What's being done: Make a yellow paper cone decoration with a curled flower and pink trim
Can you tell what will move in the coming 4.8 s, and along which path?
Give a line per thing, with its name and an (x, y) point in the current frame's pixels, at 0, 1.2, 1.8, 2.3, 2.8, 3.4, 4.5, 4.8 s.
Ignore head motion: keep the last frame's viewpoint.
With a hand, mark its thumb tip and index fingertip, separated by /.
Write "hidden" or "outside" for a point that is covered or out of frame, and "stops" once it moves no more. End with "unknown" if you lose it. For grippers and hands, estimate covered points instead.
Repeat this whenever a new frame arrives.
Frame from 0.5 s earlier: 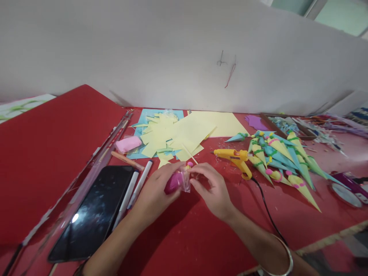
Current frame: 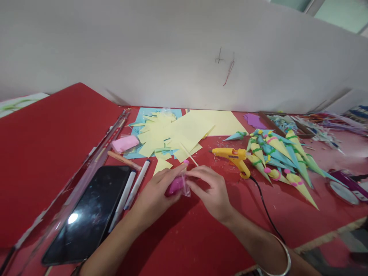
yellow paper cone with pink trim: (185, 164) (185, 164) (185, 164) (185, 164) (185, 164) (185, 164) (181, 180) (181, 181)
plastic bag of bright pink clay: (178, 185) (177, 184) (180, 187) (181, 188) (179, 186) (176, 184) (159, 172) (159, 172)
left hand: (177, 187)/(187, 166) (180, 187)/(187, 163) (183, 191)/(189, 168) (185, 191)/(190, 168) (184, 189)/(186, 165) (183, 187)/(184, 163) (180, 184)/(175, 183) (177, 186)/(175, 179)
right hand: (188, 181)/(182, 176) (193, 176)/(187, 174) (189, 181)/(181, 179) (190, 179)/(187, 182) (197, 169)/(193, 166) (197, 167)/(197, 173) (198, 165)/(194, 165) (199, 167)/(193, 162)

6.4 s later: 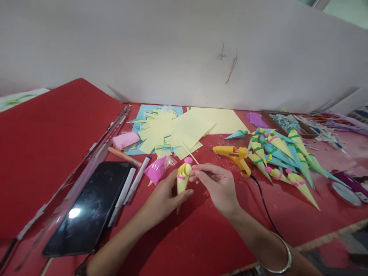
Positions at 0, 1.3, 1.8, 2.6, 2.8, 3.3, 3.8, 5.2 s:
yellow paper cone with pink trim: (182, 182) (185, 181) (184, 181) (184, 182) (184, 182) (185, 177) (186, 179) (179, 166)
left hand: (191, 189)/(192, 174) (194, 192)/(191, 167) (192, 190)/(191, 167) (193, 190)/(190, 171) (193, 190)/(189, 172) (188, 184)/(189, 175) (190, 187)/(189, 175) (163, 169)/(161, 153)
right hand: (195, 172)/(192, 169) (194, 174)/(189, 172) (193, 176)/(191, 175) (190, 177)/(192, 176) (190, 178)/(191, 176) (188, 180)/(193, 178) (188, 182)/(193, 180) (194, 170)/(189, 172)

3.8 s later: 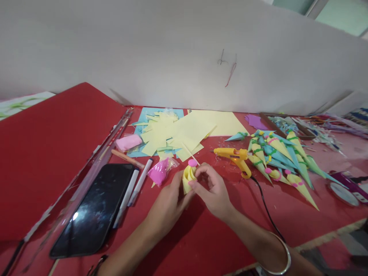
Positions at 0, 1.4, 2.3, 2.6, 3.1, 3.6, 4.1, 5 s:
yellow paper cone with pink trim: (189, 180) (182, 168) (182, 168) (182, 168) (182, 168) (177, 186) stops
plastic bag of bright pink clay: (160, 172) (164, 168) (185, 183) (187, 186) (169, 171) (148, 170) stops
left hand: (193, 188)/(191, 176) (166, 170)/(163, 155) (190, 193)/(192, 170) (191, 197)/(194, 170) (175, 177)/(173, 159) (181, 180)/(177, 172) (182, 183)/(176, 177) (187, 184)/(184, 171)
right hand: (191, 183)/(195, 181) (196, 171)/(191, 174) (187, 183)/(182, 182) (186, 186)/(184, 187) (202, 166)/(196, 169) (196, 171)/(195, 176) (193, 174)/(194, 174) (195, 172)/(191, 169)

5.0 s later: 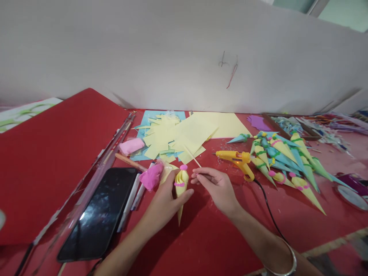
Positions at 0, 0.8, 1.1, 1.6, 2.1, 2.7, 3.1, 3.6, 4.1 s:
yellow paper cone with pink trim: (181, 189) (186, 189) (188, 191) (188, 191) (189, 191) (188, 194) stops
plastic bag of bright pink clay: (152, 176) (152, 176) (152, 176) (152, 176) (152, 176) (152, 176) (152, 176) (158, 172) (178, 186)
left hand: (190, 188)/(187, 174) (194, 192)/(190, 172) (196, 193)/(193, 171) (196, 194)/(194, 172) (195, 195)/(194, 172) (193, 195)/(194, 175) (182, 179)/(180, 167) (163, 173)/(161, 165) (184, 192)/(182, 172)
right hand: (197, 176)/(194, 173) (196, 182)/(193, 182) (191, 186)/(186, 185) (192, 185)/(187, 184) (194, 184)/(188, 185) (200, 178)/(192, 179) (201, 175)/(195, 178) (201, 175)/(195, 178) (191, 188)/(184, 184)

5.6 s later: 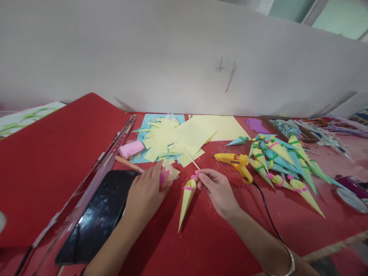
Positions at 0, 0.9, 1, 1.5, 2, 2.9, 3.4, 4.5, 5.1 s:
yellow paper cone with pink trim: (187, 199) (188, 192) (186, 191) (183, 186) (182, 192) (188, 192) (189, 191) (189, 196) (185, 195)
plastic bag of bright pink clay: (164, 176) (156, 178) (156, 178) (156, 178) (156, 178) (156, 178) (156, 178) (156, 178) (168, 180)
left hand: (169, 178)/(164, 162) (187, 195)/(191, 186) (186, 193)/(189, 184) (187, 187)/(191, 176) (189, 189)/(188, 175) (193, 190)/(194, 175) (194, 190)/(194, 175) (191, 194)/(192, 180) (171, 179)/(168, 163)
right hand: (199, 175)/(196, 173) (198, 174)/(195, 170) (200, 173)/(195, 171) (198, 175)/(194, 173) (196, 180)/(193, 181) (192, 185)/(186, 183) (193, 185)/(188, 182) (197, 178)/(195, 177) (201, 173)/(199, 173)

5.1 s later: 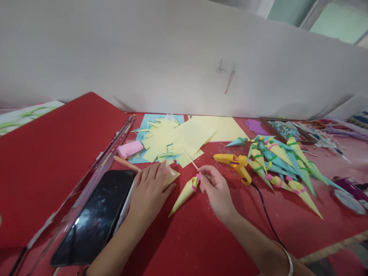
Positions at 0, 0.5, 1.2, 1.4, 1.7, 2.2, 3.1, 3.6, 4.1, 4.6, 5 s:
plastic bag of bright pink clay: (167, 180) (177, 182) (182, 188) (183, 188) (184, 189) (168, 170) (163, 176) stops
left hand: (170, 179)/(167, 163) (178, 185)/(179, 165) (185, 191)/(189, 175) (185, 191)/(190, 175) (186, 192)/(188, 175) (171, 181)/(171, 163) (187, 188)/(188, 179) (180, 181)/(185, 169) (184, 184)/(188, 175) (185, 187)/(188, 172) (188, 188)/(187, 171)
right hand: (200, 174)/(198, 173) (196, 182)/(189, 180) (188, 190)/(185, 190) (189, 189)/(187, 192) (199, 174)/(197, 177) (197, 177)/(197, 179) (205, 170)/(201, 172) (201, 173)/(197, 170) (199, 175)/(196, 177) stops

